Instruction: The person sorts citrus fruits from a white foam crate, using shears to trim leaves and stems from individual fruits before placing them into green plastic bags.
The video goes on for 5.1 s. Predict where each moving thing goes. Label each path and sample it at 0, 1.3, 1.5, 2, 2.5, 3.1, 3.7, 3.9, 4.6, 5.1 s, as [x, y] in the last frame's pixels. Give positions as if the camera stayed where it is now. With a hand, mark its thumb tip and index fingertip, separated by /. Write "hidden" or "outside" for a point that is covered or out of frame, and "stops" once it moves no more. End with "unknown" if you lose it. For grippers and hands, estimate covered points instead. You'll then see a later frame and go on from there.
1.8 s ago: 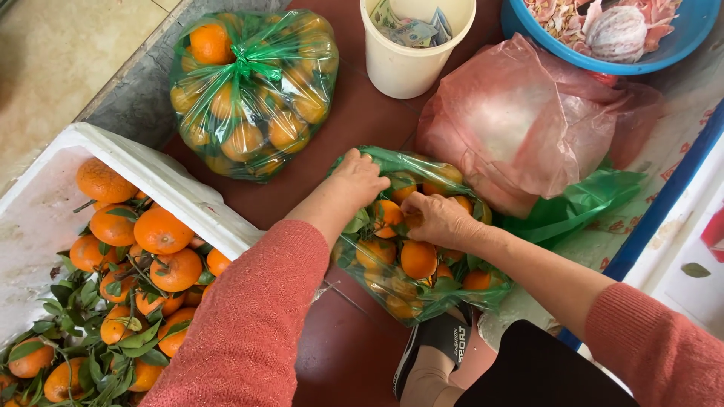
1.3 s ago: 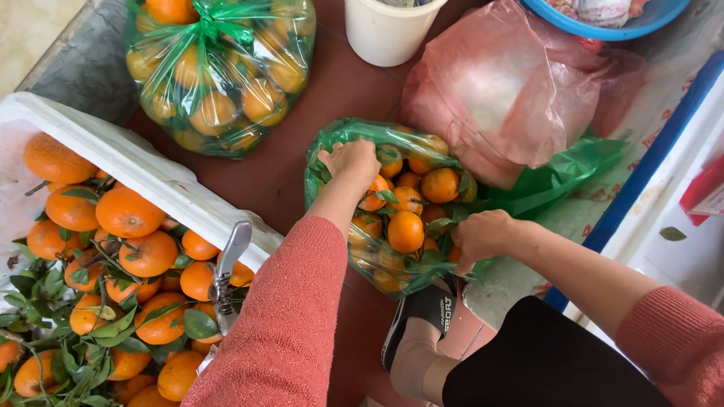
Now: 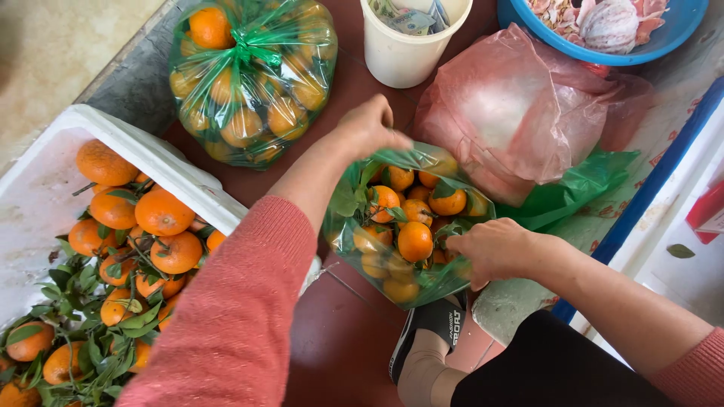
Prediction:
open green plastic bag of oranges: [407, 226] [407, 226] [410, 229] [416, 239] [398, 237] stops
metal pruning shears with red grip: [249, 308] [249, 308] [249, 308] [249, 308] [249, 308] [254, 306] [431, 257] [429, 255] [346, 326] [354, 334]
small orange: hidden hidden hidden hidden hidden hidden [185, 378] [139, 381] [198, 364] hidden
left hand: [405, 148]/[391, 125] [236, 125]/[216, 137] [268, 183]/[243, 193] [300, 214]/[307, 169] [60, 260]/[72, 230] [172, 352]/[187, 351] [192, 401]/[189, 365] [129, 382]/[157, 366] [203, 364]/[192, 352] [255, 335]/[233, 306]
right hand: [474, 280]/[458, 263] [582, 195]/[602, 189] [594, 204]/[617, 199] [558, 267]/[565, 258] [317, 345]/[299, 282] [279, 355]/[250, 276] [434, 287]/[404, 287] [429, 283]/[397, 281] [350, 393]/[329, 339] outside/[336, 349]

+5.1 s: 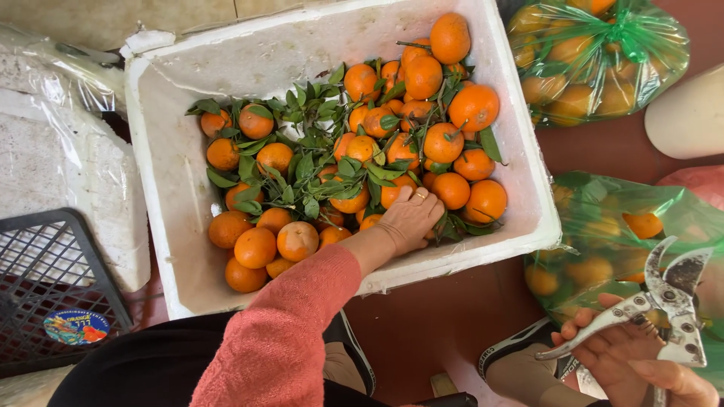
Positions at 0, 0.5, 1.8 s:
metal pruning shears with red grip: [665, 303] [627, 314] [521, 276]
orange with a stem and leaf: [427, 226] [427, 195] [396, 182]
left hand: [424, 242]/[434, 209] [428, 183]/[434, 181] [425, 202]/[328, 153]
right hand: [649, 359]/[603, 302] [605, 370]/[574, 312] [501, 316]/[519, 265]

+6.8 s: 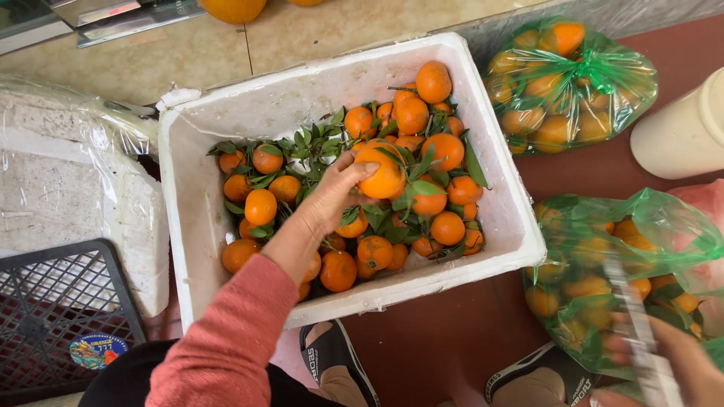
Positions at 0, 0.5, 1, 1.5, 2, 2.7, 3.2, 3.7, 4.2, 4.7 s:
metal pruning shears with red grip: [638, 333] [511, 278] [501, 267] [498, 265] [480, 264] [465, 250] [664, 397] outside outside outside
large orange with leaves: [380, 171] [410, 194] [410, 212] [410, 220] [397, 225] [315, 235] [416, 217] [708, 314] [597, 301] [587, 309]
left hand: [378, 169]/[375, 157] [418, 229]/[393, 170] [418, 242]/[394, 192] [402, 244]/[408, 215] [391, 249]/[396, 222] [302, 243]/[315, 226] [413, 230]/[400, 199] [695, 330]/[684, 277] [609, 333]/[589, 279] [602, 337]/[581, 296]
right hand: [572, 388]/[604, 312] [489, 321]/[498, 298] [478, 305]/[492, 297] [475, 301]/[479, 279] [461, 299]/[460, 271] [451, 285]/[445, 251] outside outside outside [712, 353]/[678, 328]

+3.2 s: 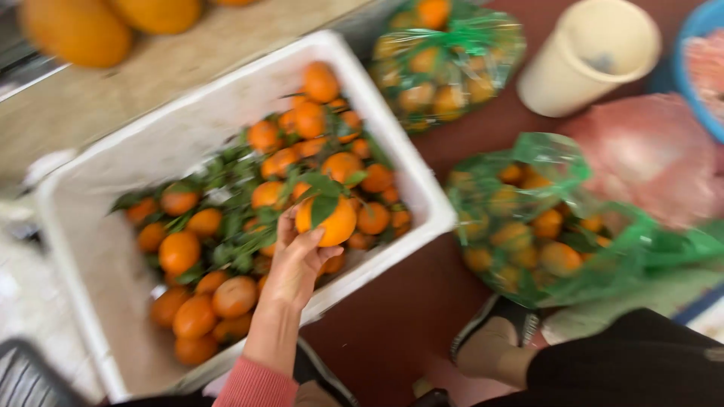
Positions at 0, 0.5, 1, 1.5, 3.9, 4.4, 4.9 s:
metal pruning shears with red grip: [573, 316] outside outside [622, 241] hidden [475, 242] [372, 246]
large orange with leaves: [326, 219] [592, 232] [519, 244] [512, 255] hidden hidden hidden
orange on a leafy twig: hidden hidden hidden hidden [231, 217] [294, 212] [305, 245]
left hand: [324, 233]/[308, 206] [583, 249]/[571, 204] [533, 270]/[509, 227] [529, 276]/[506, 244] [199, 224]/[199, 224] [250, 222]/[255, 215] [279, 243]/[274, 249]
right hand: [705, 267]/[692, 252] outside outside [612, 262]/[587, 248] unknown

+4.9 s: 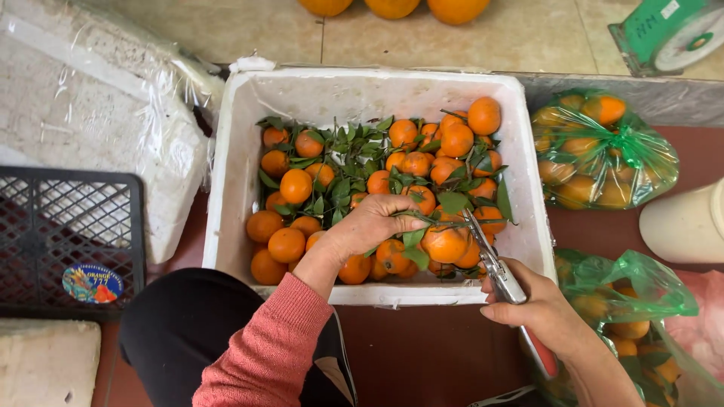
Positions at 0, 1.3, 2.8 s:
metal pruning shears with red grip: [500, 275] [489, 265] [481, 275]
orange on a leafy twig: [446, 241] [388, 234] [392, 241]
left hand: [424, 227]/[414, 229] [386, 234]/[363, 211] [412, 262]/[363, 206]
right hand: [485, 312]/[486, 280] [474, 304]/[478, 252] [514, 313]/[495, 254]

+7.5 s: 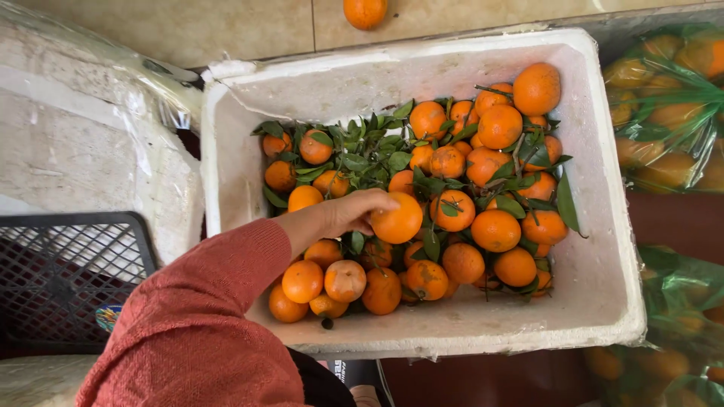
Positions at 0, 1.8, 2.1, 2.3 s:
smooth round orange: [396, 217] [319, 220] stops
left hand: [398, 208]/[396, 202] [371, 264]/[356, 267] [361, 244]/[371, 240] [364, 239]/[381, 237]

